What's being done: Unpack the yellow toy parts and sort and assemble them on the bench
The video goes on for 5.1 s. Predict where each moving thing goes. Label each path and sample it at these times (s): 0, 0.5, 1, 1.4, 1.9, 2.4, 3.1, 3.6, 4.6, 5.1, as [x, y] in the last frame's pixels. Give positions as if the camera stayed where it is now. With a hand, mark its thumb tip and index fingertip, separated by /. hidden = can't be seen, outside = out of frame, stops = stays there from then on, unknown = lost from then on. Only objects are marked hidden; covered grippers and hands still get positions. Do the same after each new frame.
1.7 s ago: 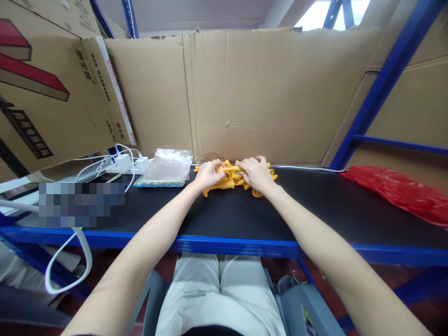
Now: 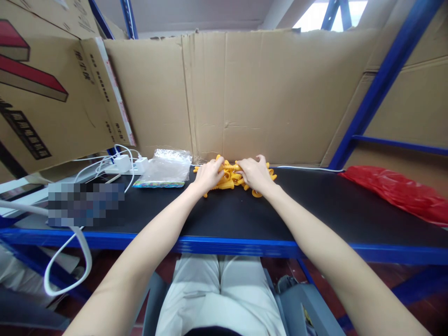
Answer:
yellow corkscrew sheath: [236, 167] [236, 168] [236, 167] [239, 165] [240, 165] [253, 159] [290, 171] [281, 165] [271, 162] [276, 163]
yellow T-handle corkscrew: [223, 164] [223, 165] [219, 166] [221, 167] [221, 167] [218, 166] [216, 161] [202, 158] [198, 168] [196, 168]
left hand: [221, 171]/[223, 164] [221, 168]/[222, 151] [222, 171]/[219, 157] [228, 176]/[225, 175] [226, 175]/[221, 167] [220, 172]/[215, 161] [214, 167]/[214, 169] [205, 164]/[206, 158] [195, 174]/[198, 168] [195, 174]/[197, 167]
right hand: [239, 169]/[237, 168] [238, 170]/[236, 166] [240, 168]/[238, 168] [245, 164]/[239, 165] [242, 169]/[238, 163] [254, 161]/[253, 157] [285, 177]/[291, 176] [279, 172]/[284, 172] [272, 169]/[277, 167] [278, 172]/[282, 168]

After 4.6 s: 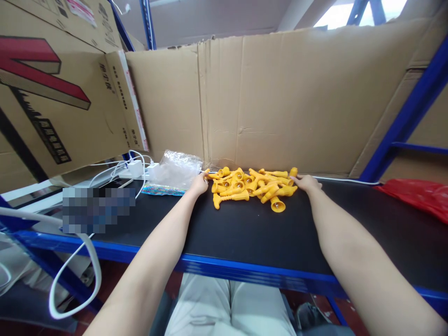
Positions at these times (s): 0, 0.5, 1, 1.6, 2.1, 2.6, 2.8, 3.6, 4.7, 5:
yellow corkscrew sheath: [293, 173] [302, 174] stops
yellow corkscrew sheath: [281, 174] [281, 174] [281, 174] [281, 174] [281, 174] [292, 176] [299, 168] [257, 172] stops
yellow T-handle corkscrew: [265, 172] [265, 172] [265, 172] [265, 172] [265, 172] [275, 174] [278, 165] [230, 170] [235, 175] [234, 175]
left hand: [206, 182]/[209, 176] [205, 182]/[208, 174] [206, 183]/[208, 180] [205, 183]/[207, 177] [206, 184]/[211, 182] [208, 177]/[212, 175] [212, 171]/[217, 163] [229, 176]/[231, 167] [232, 180]/[232, 171] [231, 179]/[231, 171]
right hand: [290, 178]/[296, 176] [298, 183]/[302, 178] [300, 188]/[298, 185] [290, 183]/[288, 180] unknown

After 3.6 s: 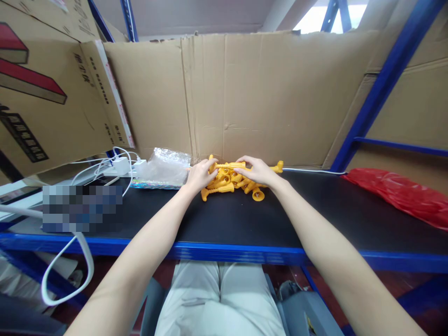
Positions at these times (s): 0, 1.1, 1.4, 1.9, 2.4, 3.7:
yellow corkscrew sheath: [239, 165] [237, 167] [238, 166] [288, 165] [290, 172] [288, 167]
right hand: [235, 169]/[236, 166] [237, 170]/[236, 165] [240, 170]/[238, 166] [284, 166]/[289, 165] [292, 178]/[291, 178] [286, 167]/[284, 164]

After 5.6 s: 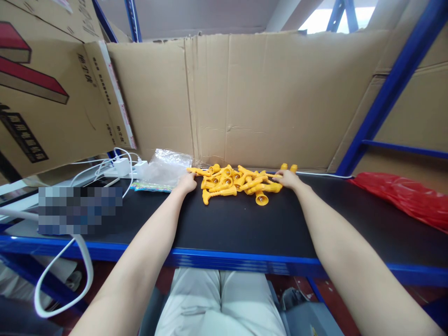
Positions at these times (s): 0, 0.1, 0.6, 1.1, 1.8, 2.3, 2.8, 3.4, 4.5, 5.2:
yellow corkscrew sheath: [279, 173] [279, 172] [273, 159] [239, 169] [238, 168] [238, 171] [238, 171] [269, 155] [306, 177] [305, 174]
yellow T-handle corkscrew: [263, 174] [263, 173] [256, 152] [223, 165] [221, 168] stops
left hand: [193, 182]/[196, 175] [193, 181]/[197, 175] [196, 170]/[197, 163] [225, 172]/[227, 163] [222, 174]/[223, 167] [221, 177]/[223, 168] [225, 180]/[222, 175] [218, 177]/[216, 171] stops
right hand: [273, 178]/[275, 177] [274, 178]/[275, 177] [266, 160]/[266, 158] [238, 170]/[237, 167] [240, 168]/[237, 170] [236, 174]/[238, 174] [241, 172]/[238, 173] [266, 157]/[268, 153] [299, 180]/[305, 182] [295, 181]/[298, 178]

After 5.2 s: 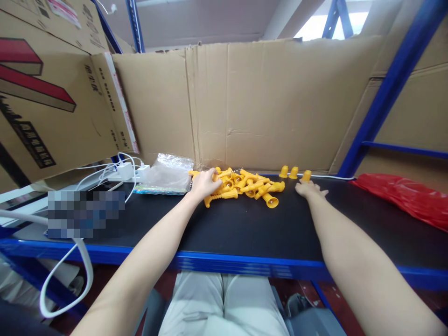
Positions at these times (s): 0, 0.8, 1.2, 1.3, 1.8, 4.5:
yellow T-handle corkscrew: [221, 174] [221, 173] [216, 166] [208, 165] [194, 166] hidden
left hand: [218, 180]/[217, 175] [218, 180]/[217, 174] [213, 173]/[212, 169] [206, 171]/[208, 165] [199, 171]/[199, 165] [203, 163]/[201, 161]
right hand: [297, 183]/[300, 180] [295, 180]/[297, 178] [295, 180]/[296, 179] [294, 181]/[296, 179] [296, 183]/[298, 181] [287, 185]/[287, 183]

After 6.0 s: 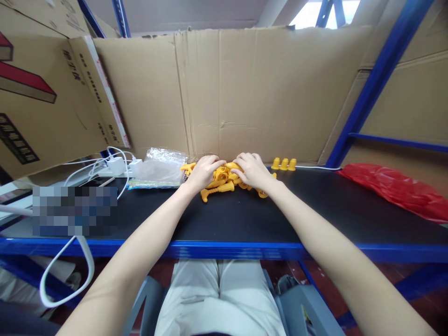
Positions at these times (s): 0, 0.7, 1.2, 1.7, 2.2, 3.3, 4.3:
yellow corkscrew sheath: [234, 166] [230, 167] [227, 166] [243, 155] [245, 157] [248, 156] [302, 171]
yellow T-handle corkscrew: [219, 165] [218, 166] [214, 165] [196, 156] [195, 163] [191, 166] [192, 165]
left hand: [214, 166]/[226, 163] [218, 169]/[221, 169] [214, 165]/[219, 165] [194, 160]/[197, 158] [193, 170]/[197, 165] [198, 174]/[195, 166] [197, 177]/[196, 170]
right hand: [233, 169]/[233, 165] [232, 170]/[230, 165] [229, 170]/[227, 164] [246, 159]/[241, 152] [248, 160]/[244, 154] [248, 159]/[246, 154] [297, 177]/[300, 177]

